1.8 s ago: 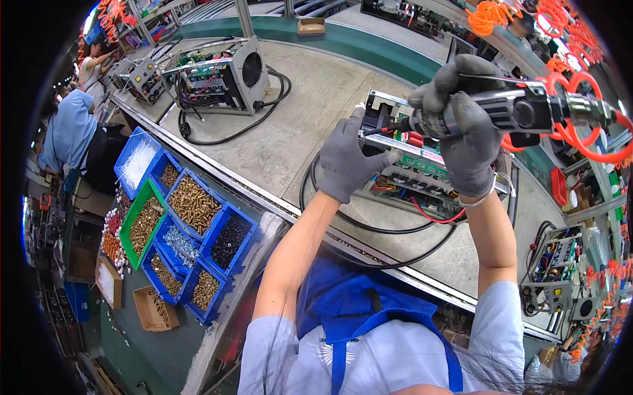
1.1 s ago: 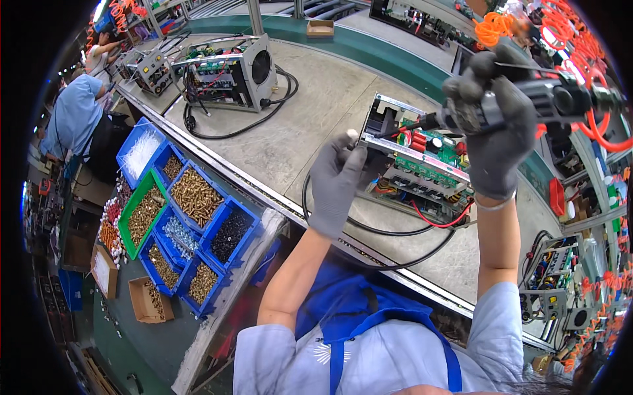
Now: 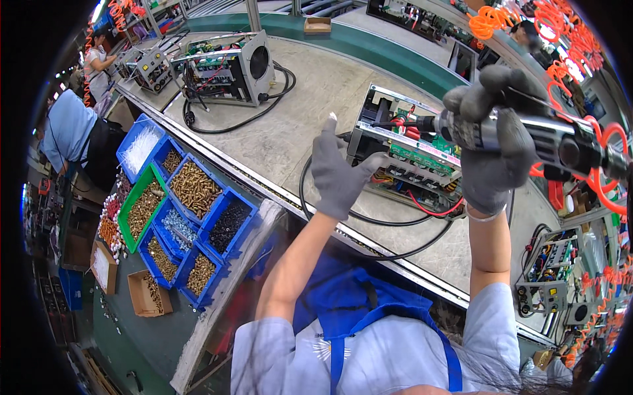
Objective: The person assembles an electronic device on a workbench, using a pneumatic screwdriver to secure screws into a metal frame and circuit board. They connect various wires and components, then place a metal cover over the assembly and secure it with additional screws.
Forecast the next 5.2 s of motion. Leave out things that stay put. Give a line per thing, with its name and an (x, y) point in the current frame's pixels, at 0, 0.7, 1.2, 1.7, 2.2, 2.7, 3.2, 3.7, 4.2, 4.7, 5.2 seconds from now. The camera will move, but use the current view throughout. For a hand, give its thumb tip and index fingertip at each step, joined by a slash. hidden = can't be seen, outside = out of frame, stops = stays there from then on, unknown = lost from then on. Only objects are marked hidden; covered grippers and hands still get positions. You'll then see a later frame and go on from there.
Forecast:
silver pneumatic screwdriver: (514, 138) (465, 76) (435, 45) (440, 46) (393, 41) (396, 45) (527, 280) (535, 294) (537, 293) (549, 312) (545, 327)
left hand: (385, 155)/(335, 123) (396, 151)/(361, 101) (398, 154)/(362, 103) (400, 152)/(364, 105) (396, 154)/(364, 107) (376, 142)/(347, 122) (402, 213)/(407, 219) (435, 213)/(434, 227) (447, 211)/(444, 229) (485, 211)/(478, 230) (503, 236)/(513, 226)
right hand: (504, 118)/(509, 64) (447, 61)/(436, 30) (421, 33)/(404, 25) (422, 35)/(407, 31) (377, 13)/(380, 20) (377, 21)/(374, 17) (514, 289)/(543, 252) (528, 303)/(554, 277) (529, 301)/(555, 278) (542, 320)/(573, 305) (547, 341)/(567, 334)

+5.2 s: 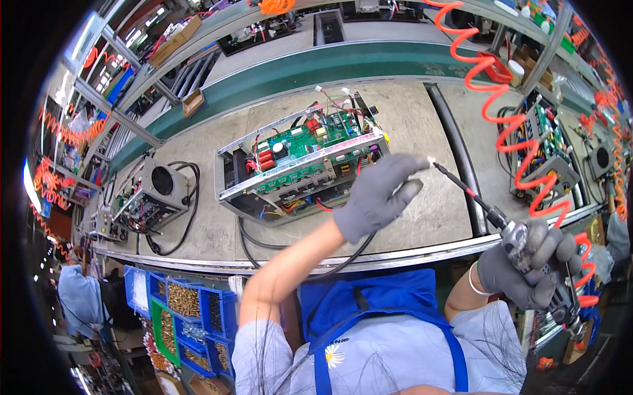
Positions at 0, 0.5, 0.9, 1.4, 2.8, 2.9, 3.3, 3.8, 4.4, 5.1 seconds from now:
silver pneumatic screwdriver: (534, 265) (535, 262) (514, 207) (388, 31) (287, 60) (283, 59) (379, 36) (392, 45) (388, 43) (375, 52)
left hand: (417, 183)/(425, 163) (363, 130)/(365, 115) (370, 128)/(370, 122) (376, 131)/(382, 123) (376, 135)/(375, 128) (372, 135)/(371, 127) (378, 134)/(379, 128) (375, 154)/(370, 141) (378, 152)/(374, 139) (376, 132)/(380, 129)
right hand: (546, 282)/(575, 258) (539, 273)/(571, 248) (525, 222)/(561, 169) (365, 24)/(351, 9) (269, 68)/(274, 67) (271, 79)/(281, 78) (361, 13)/(358, 17) (374, 22)/(365, 18) (372, 20)/(362, 19) (347, 27)/(342, 23)

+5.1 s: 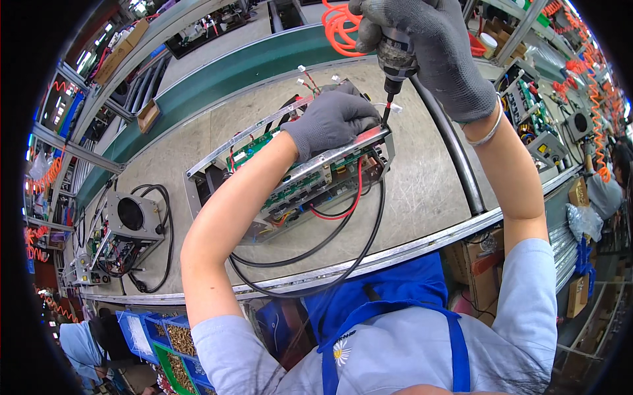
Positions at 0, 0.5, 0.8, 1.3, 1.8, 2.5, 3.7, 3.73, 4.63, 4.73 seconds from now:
silver pneumatic screwdriver: (399, 35) (384, 22) (437, 21) (445, 228) (382, 263) (396, 235) (403, 234) (403, 234) (396, 231) (396, 231)
left hand: (372, 124)/(374, 120) (367, 118)/(371, 113) (345, 93)/(349, 88) (379, 227)/(370, 137) (371, 261)/(373, 246) (329, 79)/(325, 55) (334, 225)/(351, 222) (333, 223)/(350, 223) (346, 219)/(361, 212) (349, 222)/(359, 215)
right hand: (365, 1)/outside outside outside (419, 233)/(428, 213) (382, 252)/(364, 252) (391, 250)/(380, 227) (381, 219)/(371, 211) (381, 218)/(371, 210) (371, 220)/(367, 207) (370, 221)/(366, 209)

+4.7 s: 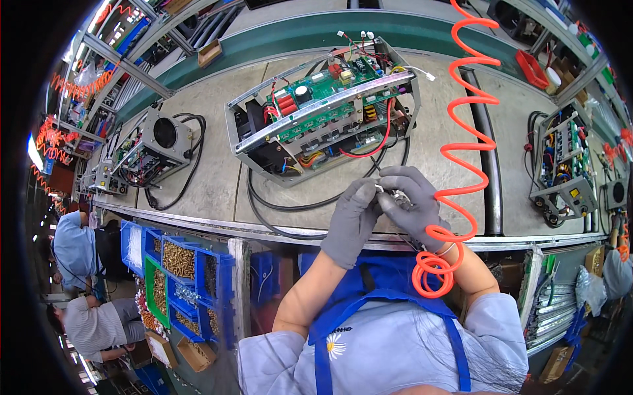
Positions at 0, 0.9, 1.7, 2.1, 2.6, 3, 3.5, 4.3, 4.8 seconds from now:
silver pneumatic screwdriver: (405, 212) (403, 223) (405, 218) (405, 223) (406, 220) (406, 218) (406, 222) stops
left hand: (364, 187)/(376, 186) (381, 200)/(373, 184) (378, 197)/(370, 183) (369, 212)/(368, 200) (374, 212)/(368, 200) (376, 209)/(371, 200) (374, 209)/(374, 197) (348, 200)/(373, 184) (391, 238)/(376, 193)
right hand: (384, 195)/(383, 181) (396, 184)/(381, 179) (383, 196)/(377, 183) (378, 207)/(370, 181) (380, 203)/(377, 187) (385, 198)/(382, 186) (384, 200)/(379, 174) (379, 195)/(368, 181) (378, 194)/(363, 197)

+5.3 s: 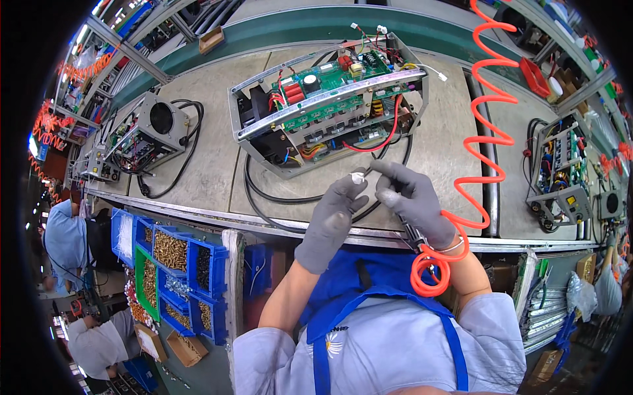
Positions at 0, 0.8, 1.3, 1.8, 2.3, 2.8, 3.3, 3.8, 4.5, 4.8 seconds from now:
silver pneumatic screwdriver: (408, 223) (408, 221) (408, 219) (414, 220) (429, 210) (425, 224) (426, 238) (419, 251) (418, 240) (416, 239)
left hand: (348, 215)/(364, 177) (330, 187)/(344, 189) (307, 193)/(318, 210) (277, 198)/(290, 204) (235, 242)/(237, 250) (163, 291)/(164, 293) (180, 275)/(173, 267) (164, 279)/(165, 280) (157, 286)/(160, 283) (153, 288)/(156, 283)
right hand: (380, 192)/(368, 177) (385, 196)/(384, 166) (400, 200)/(396, 178) (408, 223)/(418, 182) (414, 213)/(413, 185) (436, 213)/(415, 213) (445, 225)/(421, 232) (417, 274)/(406, 223) (412, 270)/(411, 211) (411, 267)/(411, 209)

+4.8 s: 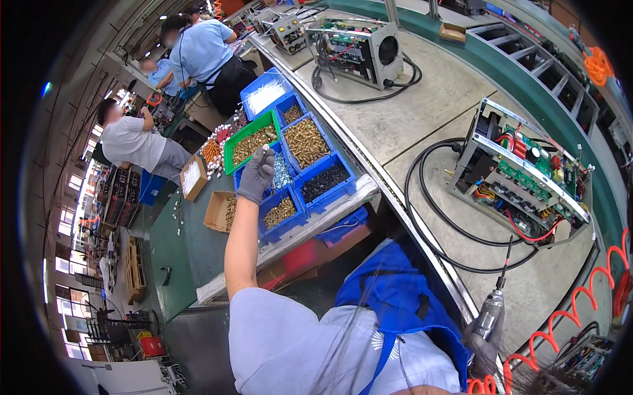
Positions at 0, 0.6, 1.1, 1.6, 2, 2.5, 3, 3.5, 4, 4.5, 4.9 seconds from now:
silver pneumatic screwdriver: (488, 320) (484, 320) (508, 317) (517, 310) (516, 310) (510, 318) (518, 312) (522, 301) (525, 296) stops
left hand: (254, 151)/(261, 151) (304, 140)/(314, 142) (500, 145)/(514, 140) (560, 147)/(570, 151) (556, 156)/(572, 156) (562, 164)/(571, 167) (560, 170)/(566, 172) (558, 176)/(563, 176) (551, 181)/(556, 181) (548, 183)/(555, 184) (549, 187)/(554, 187)
right hand: (472, 335)/(499, 298) (469, 334)/(497, 297) (493, 339)/(523, 291) (501, 332)/(531, 284) (500, 334)/(527, 286) (495, 341)/(522, 295) (502, 335)/(530, 283) (508, 322)/(534, 274) (510, 316)/(533, 270) (509, 314)/(533, 270) (516, 315)/(532, 271)

